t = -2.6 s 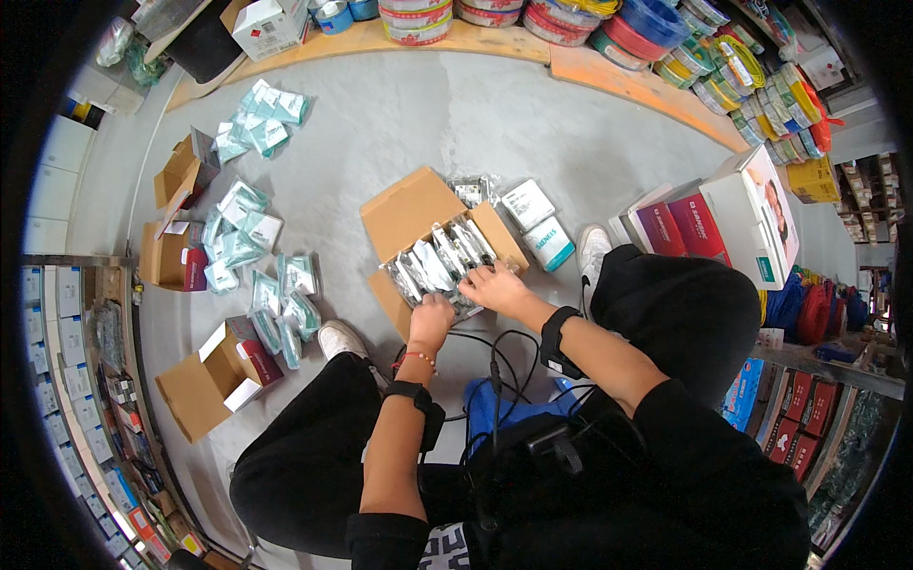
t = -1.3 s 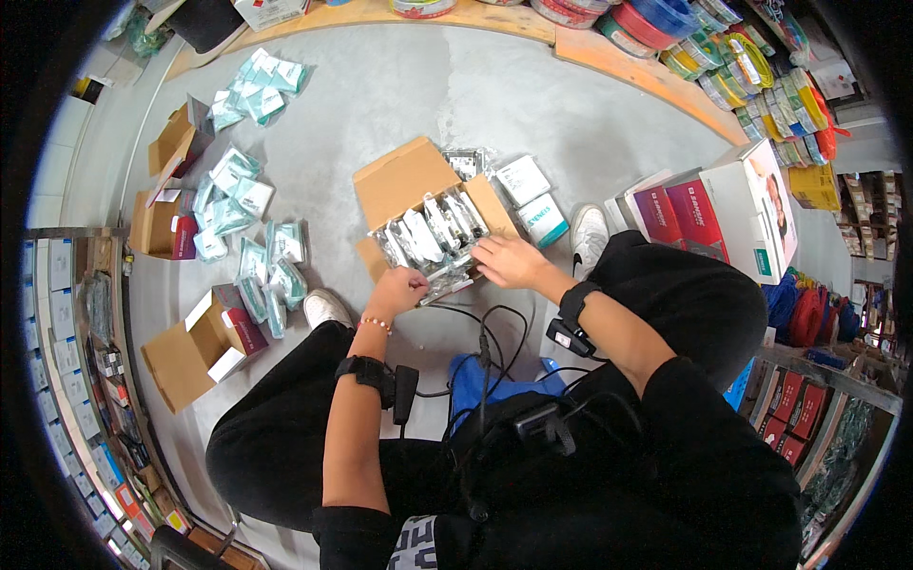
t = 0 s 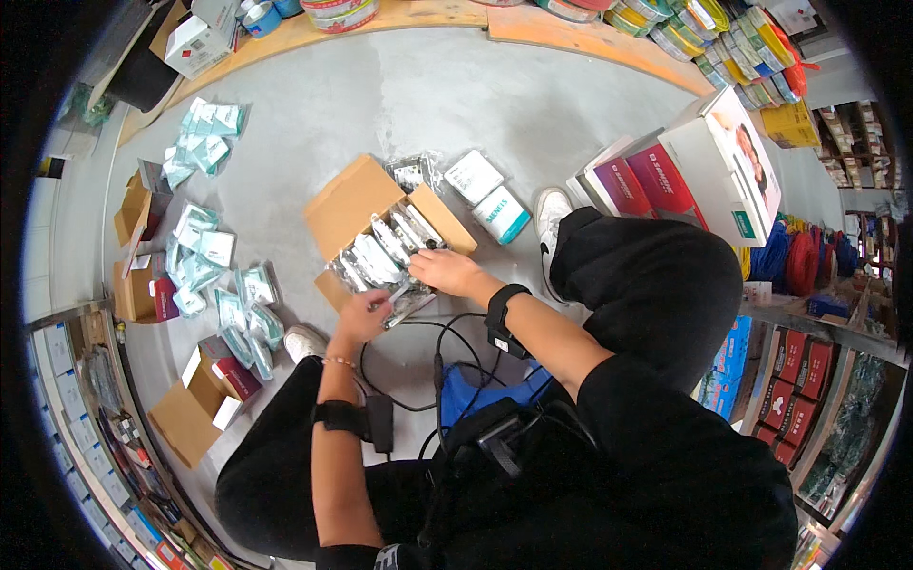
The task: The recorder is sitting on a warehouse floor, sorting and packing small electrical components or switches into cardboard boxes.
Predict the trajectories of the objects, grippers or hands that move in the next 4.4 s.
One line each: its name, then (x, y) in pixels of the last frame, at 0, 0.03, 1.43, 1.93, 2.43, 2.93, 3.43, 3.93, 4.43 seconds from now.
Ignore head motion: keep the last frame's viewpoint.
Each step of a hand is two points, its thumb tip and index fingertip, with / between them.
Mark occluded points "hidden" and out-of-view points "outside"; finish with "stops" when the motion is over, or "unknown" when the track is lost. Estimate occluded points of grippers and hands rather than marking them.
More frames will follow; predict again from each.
white switch in clear plastic bag: (412, 172) (412, 172) (414, 172) (326, 94) (256, 238) (339, 219) (355, 251) (372, 260) (383, 286)
left hand: (383, 299)/(384, 291) (375, 294)/(377, 285) (156, 294)/(158, 288) (285, 224)/(256, 190) (310, 248)/(249, 188) (322, 236)/(339, 213) (352, 265)/(356, 221) (352, 261)/(365, 239) (340, 267)/(332, 240)
right hand: (425, 274)/(418, 269) (429, 274)/(421, 269) (436, 167)/(433, 186) (405, 2)/(365, 77) (433, 81)/(285, 245) (378, 166)/(387, 67) (344, 239)/(362, 136) (364, 152)/(360, 153) (365, 208)/(374, 221)

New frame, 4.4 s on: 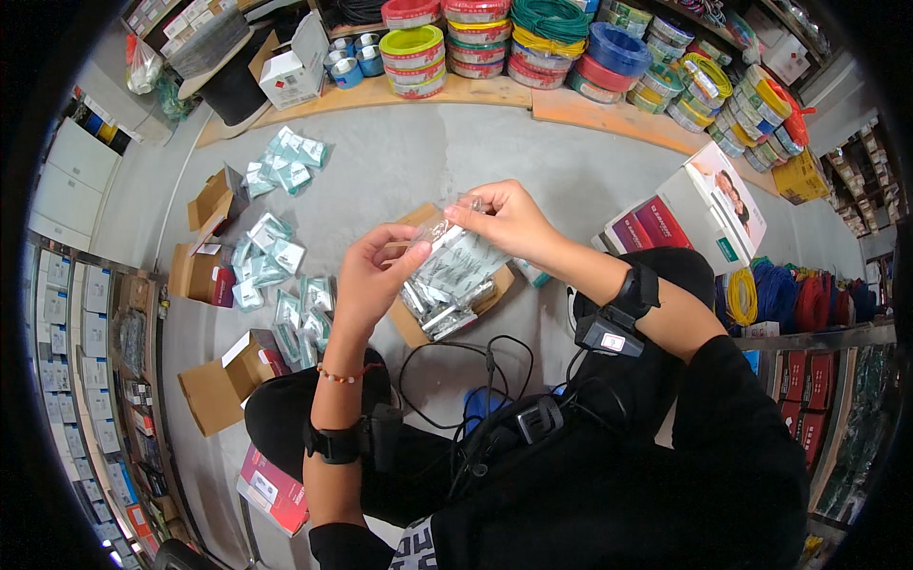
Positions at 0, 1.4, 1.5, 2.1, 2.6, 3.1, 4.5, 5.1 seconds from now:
white switch in clear plastic bag: (456, 256) (445, 288) (442, 293) (417, 329) (431, 332) (423, 330) (424, 328) (427, 322)
left hand: (426, 245)/(420, 232) (433, 269)/(429, 269) (439, 273)/(435, 273) (420, 266)/(415, 256) (400, 273)/(397, 265) (403, 277)/(402, 268) (404, 279)/(401, 276) (408, 282)/(404, 276)
right hand: (449, 209)/(452, 222) (463, 283)/(465, 262) (468, 295)/(467, 269) (491, 285)/(493, 275) (499, 290)/(500, 281) (491, 289)/(490, 287) (494, 300)/(470, 296) (491, 305)/(473, 288)

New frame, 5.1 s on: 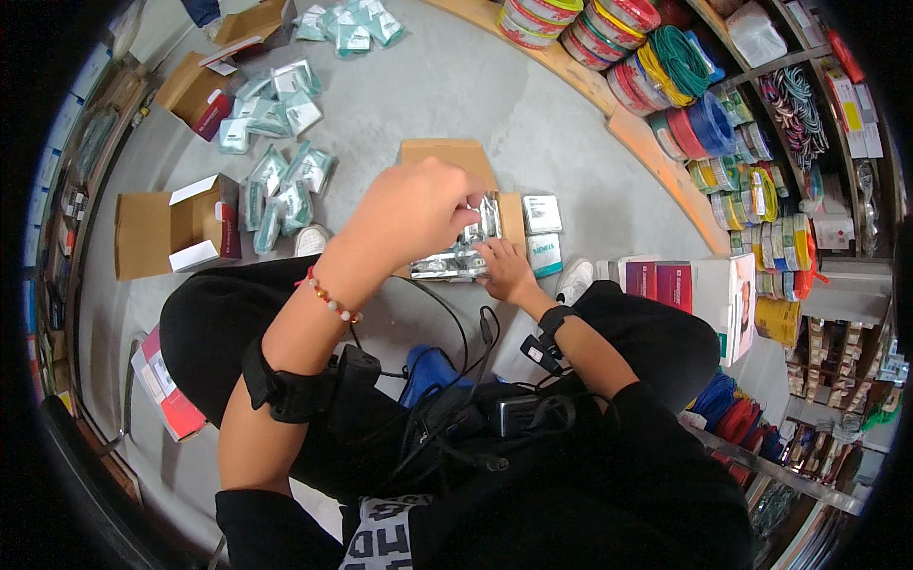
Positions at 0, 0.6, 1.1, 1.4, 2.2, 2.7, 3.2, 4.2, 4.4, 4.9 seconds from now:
white switch in clear plastic bag: (451, 265) (442, 268) (440, 266) (440, 266) (446, 261) (446, 264) (468, 272) (453, 262) stops
right hand: (484, 272)/(477, 247) (479, 268)/(479, 265) (472, 270)/(471, 266) (470, 270)/(470, 266) (465, 272)/(467, 267) (475, 266)/(475, 257) (510, 260)/(510, 252) (484, 266)/(487, 261) (486, 266)/(487, 259) (510, 269)/(517, 249)

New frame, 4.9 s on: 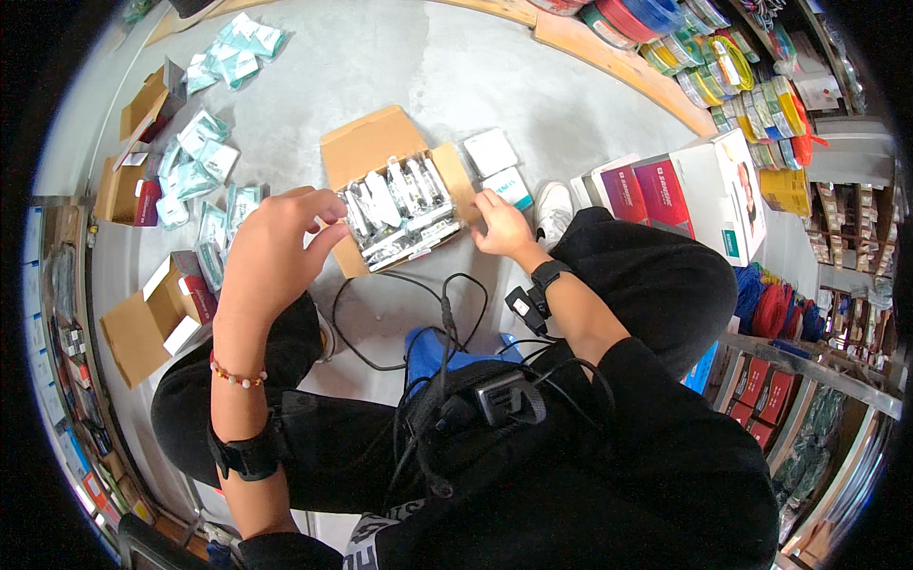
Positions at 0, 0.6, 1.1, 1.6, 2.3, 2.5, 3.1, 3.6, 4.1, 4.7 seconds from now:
right hand: (475, 224)/(475, 201) (438, 240)/(440, 233) (438, 238)/(440, 235) (437, 240)/(438, 235) (489, 210)/(493, 185) (471, 222)/(481, 195) (449, 222)/(458, 204) (443, 244)/(443, 209) (443, 245)/(442, 212) (457, 241)/(440, 203)

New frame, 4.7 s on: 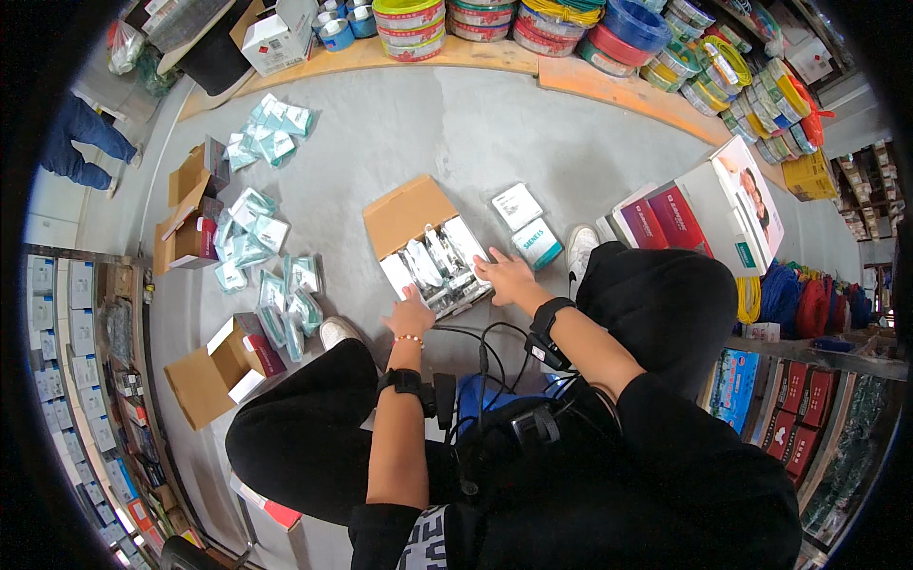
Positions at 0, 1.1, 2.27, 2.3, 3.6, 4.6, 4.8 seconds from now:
left hand: (427, 307)/(411, 282) (427, 328)/(413, 292) (361, 255)/(366, 257) (358, 255)/(365, 257) (391, 274)/(384, 261) (408, 302)/(413, 311) (413, 306)/(411, 311)
right hand: (497, 293)/(477, 260) (486, 300)/(490, 281) (479, 303)/(479, 271) (479, 302)/(480, 271) (498, 236)/(488, 251) (483, 268)/(498, 271) (479, 262)/(493, 271)

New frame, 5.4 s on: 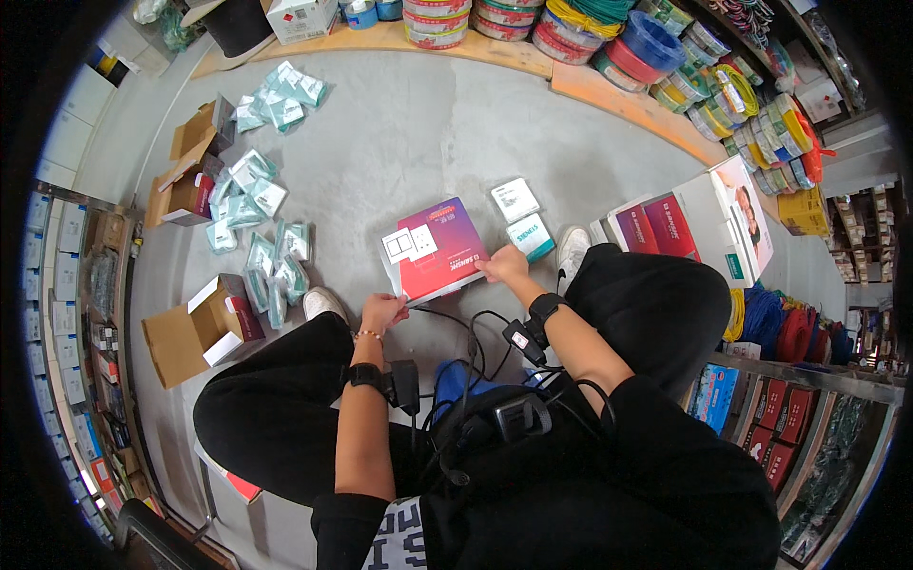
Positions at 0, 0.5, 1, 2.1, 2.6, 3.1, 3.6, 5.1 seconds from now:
left hand: (404, 294)/(401, 299) (404, 292)/(399, 299) (403, 291)/(397, 298) (403, 297)/(400, 305) (404, 301)/(400, 305) (407, 303)/(406, 309) (407, 300)/(408, 310) (415, 282)/(423, 289)

